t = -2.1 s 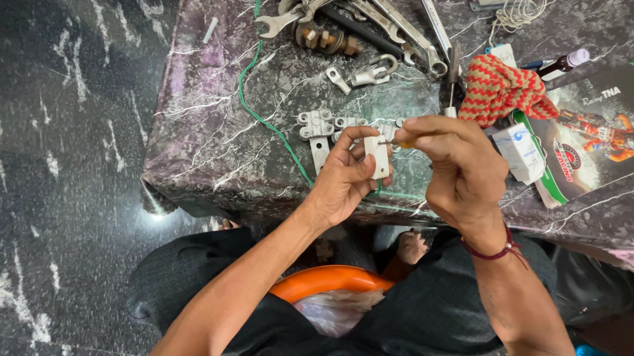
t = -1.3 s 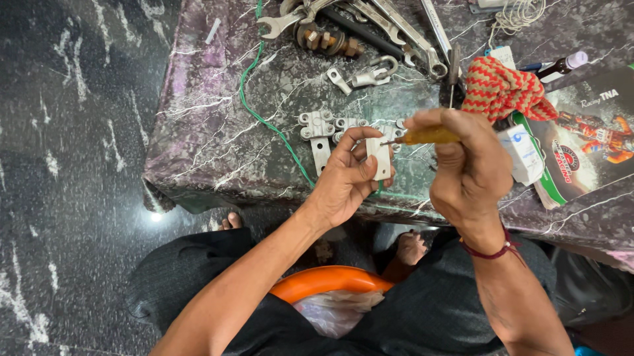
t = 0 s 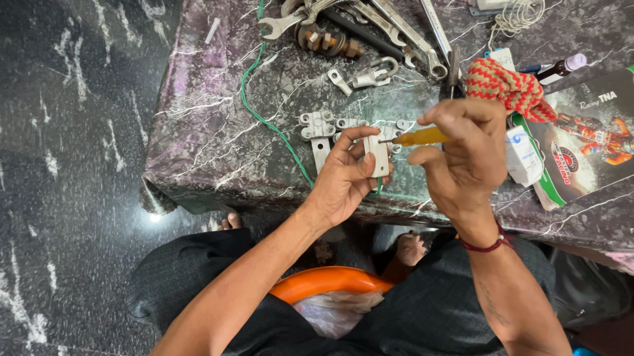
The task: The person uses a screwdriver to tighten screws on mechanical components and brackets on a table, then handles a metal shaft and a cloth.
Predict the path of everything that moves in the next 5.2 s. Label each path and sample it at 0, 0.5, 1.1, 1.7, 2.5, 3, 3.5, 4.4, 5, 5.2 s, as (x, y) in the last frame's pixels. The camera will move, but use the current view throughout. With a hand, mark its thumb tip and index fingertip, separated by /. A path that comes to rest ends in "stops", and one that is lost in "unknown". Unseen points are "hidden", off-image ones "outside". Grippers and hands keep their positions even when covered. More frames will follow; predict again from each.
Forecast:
yellow-handled screwdriver: (418, 137) (418, 136) (431, 120) (448, 115) (443, 110) (445, 116) (457, 110) (442, 121) (424, 118) (423, 118)
white switch body with terminals: (374, 157) (374, 156) (374, 150) (378, 148) (375, 147) (374, 146) (368, 136) (361, 134) (374, 143) (370, 140)
white switch cover with two holes: (376, 156) (377, 156) (387, 156) (399, 155) (395, 152) (394, 151) (387, 140) (412, 111) stops
left hand: (372, 155)/(375, 132) (373, 155)/(374, 132) (375, 148)/(375, 125) (376, 148)/(375, 125) (375, 146)/(374, 124) (373, 143)/(373, 121) (367, 136)/(365, 113) (355, 130)/(362, 105) (366, 142)/(373, 120) (362, 138)/(369, 117)
right hand: (416, 143)/(443, 112) (417, 135)/(442, 117) (438, 123)/(461, 98) (454, 122)/(478, 87) (455, 116)/(477, 82) (447, 119)/(473, 90) (429, 102)/(422, 100) (406, 123)/(405, 123) (406, 119)/(417, 104) (406, 119)/(417, 106)

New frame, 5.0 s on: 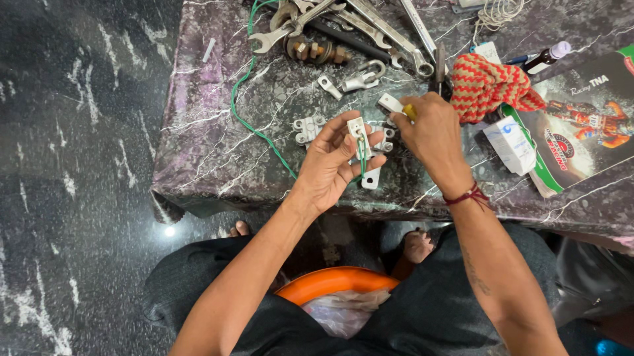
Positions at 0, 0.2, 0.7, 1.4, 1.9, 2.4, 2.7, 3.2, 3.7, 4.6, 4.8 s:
yellow-handled screwdriver: (410, 113) (410, 112) (419, 108) (405, 131) (402, 133) (392, 143) (387, 141) (389, 151) (379, 156) (389, 156) (382, 163)
white switch body with terminals: (360, 138) (357, 136) (354, 133) (338, 114) (340, 126) (355, 134) (352, 132) (342, 125) (340, 126) (336, 121) (337, 120)
green wire: (242, 121) (242, 121) (241, 121) (255, 122) (255, 122) (250, 120) stops
left hand: (351, 138)/(358, 117) (348, 135)/(354, 115) (349, 134)/(353, 113) (332, 115)/(334, 90) (335, 119)/(349, 103) (352, 131)/(360, 111) (349, 125)/(359, 110) (337, 120)/(343, 105) (337, 123)/(336, 104) (326, 116)/(328, 101) (327, 116)/(329, 102)
right hand: (393, 114)/(402, 100) (393, 116)/(403, 102) (400, 102)/(410, 90) (373, 132)/(371, 136) (368, 136)/(366, 121) (371, 137)/(372, 126) (368, 132)/(371, 123) (360, 141)/(363, 131) (355, 147)/(359, 137) (356, 146)/(357, 135) (354, 146)/(359, 141)

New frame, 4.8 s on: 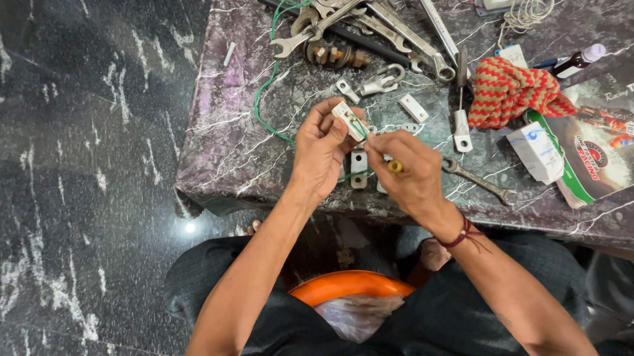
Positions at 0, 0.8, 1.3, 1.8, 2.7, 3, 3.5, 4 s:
yellow-handled screwdriver: (395, 166) (447, 109) (429, 110) (427, 108) (440, 103) (427, 110) stops
white switch body with terminals: (351, 122) (354, 117) (359, 121) stops
left hand: (340, 117)/(343, 103) (356, 126)/(352, 98) (366, 134)/(360, 100) stops
right hand: (367, 148)/(372, 143) (424, 104)/(430, 95) (422, 115)/(419, 102) (421, 114)/(415, 100) (425, 102)/(419, 89) (419, 111)/(414, 99) (419, 113)/(413, 100) (428, 112)/(412, 99)

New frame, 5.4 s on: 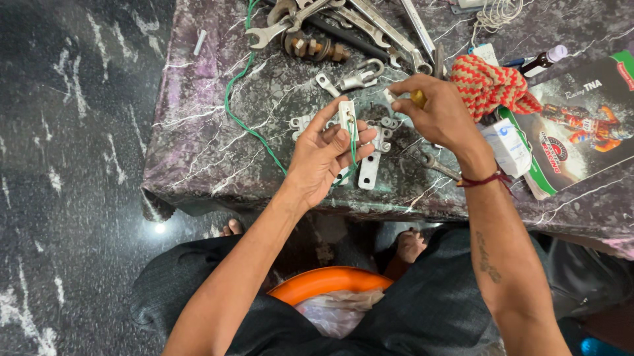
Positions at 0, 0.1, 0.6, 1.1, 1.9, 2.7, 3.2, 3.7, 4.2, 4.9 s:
yellow-handled screwdriver: (418, 98) (420, 97) (450, 85) (430, 112) (415, 118) (409, 135) (404, 137) (409, 131) (408, 129) (399, 126)
white switch cover with two holes: (390, 97) (391, 95) (416, 85) (405, 96) (384, 104) (359, 118) (356, 120) (358, 124) (357, 128) (355, 128)
right hand: (394, 105)/(393, 90) (396, 101)/(394, 87) (432, 70)/(418, 70) (416, 84)/(403, 98) (398, 107)/(380, 111) (364, 131)/(372, 128) (359, 133)/(373, 130) (361, 139)/(367, 130) (366, 131)/(371, 138) (361, 123)/(380, 139)

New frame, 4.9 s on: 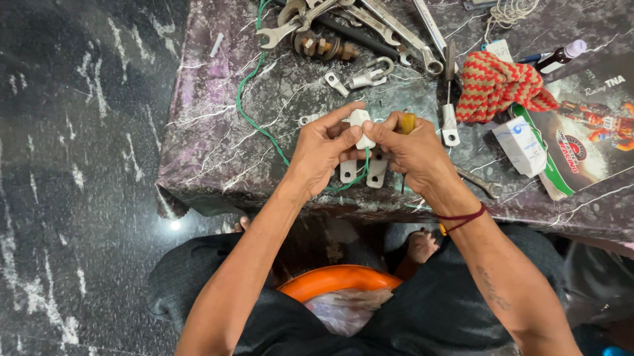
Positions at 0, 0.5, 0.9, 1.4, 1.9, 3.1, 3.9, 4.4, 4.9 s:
yellow-handled screwdriver: (406, 127) (404, 127) (405, 128) (410, 125) (405, 129) (458, 98) (442, 108) (421, 127) (417, 138)
white switch body with terminals: (359, 131) (357, 128) (357, 126) (353, 118) (346, 120) (344, 114) (365, 130) (372, 136) (374, 135)
white switch cover with two holes: (363, 129) (358, 126) (358, 124) (354, 116) (347, 118) (345, 112) (368, 128) (375, 134) (378, 133)
left hand: (360, 129)/(364, 107) (358, 125)/(358, 102) (354, 121)/(351, 99) (345, 113)/(349, 103) (342, 116)/(348, 121) (344, 114)/(346, 105) (368, 133)/(364, 106) (374, 140)/(374, 109) (378, 144)/(376, 109)
right hand: (369, 123)/(388, 139) (369, 127)/(376, 133) (363, 126)/(368, 130) (367, 129)/(370, 128) (367, 127)/(365, 134) (433, 95)/(436, 85) (403, 104)/(402, 101) (382, 126)/(386, 117) (388, 129)/(388, 121)

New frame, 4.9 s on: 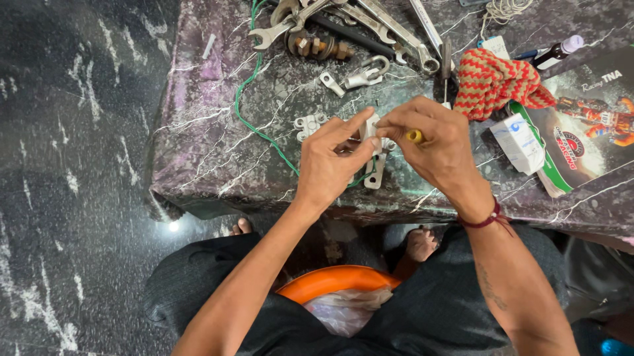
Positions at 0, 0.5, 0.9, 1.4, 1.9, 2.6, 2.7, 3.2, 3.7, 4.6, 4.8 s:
yellow-handled screwdriver: (414, 136) (412, 127) (426, 112) (434, 98) (424, 106) (410, 117) (404, 122) (408, 121) (403, 125) (401, 120) (392, 125)
left hand: (375, 144)/(371, 108) (375, 143)/(371, 110) (370, 140)/(368, 113) (369, 138)/(367, 112) (371, 140)/(367, 114) (369, 139)/(368, 117) (370, 140)/(369, 116) stops
right hand: (384, 129)/(384, 121) (378, 126)/(384, 119) (437, 83)/(423, 79) (458, 92)/(469, 67) (442, 101)/(453, 84) (413, 116)/(432, 91) (411, 116)/(421, 96) (417, 113)/(427, 98) (432, 120)/(409, 102) (398, 126)/(412, 98) (390, 123)/(399, 103)

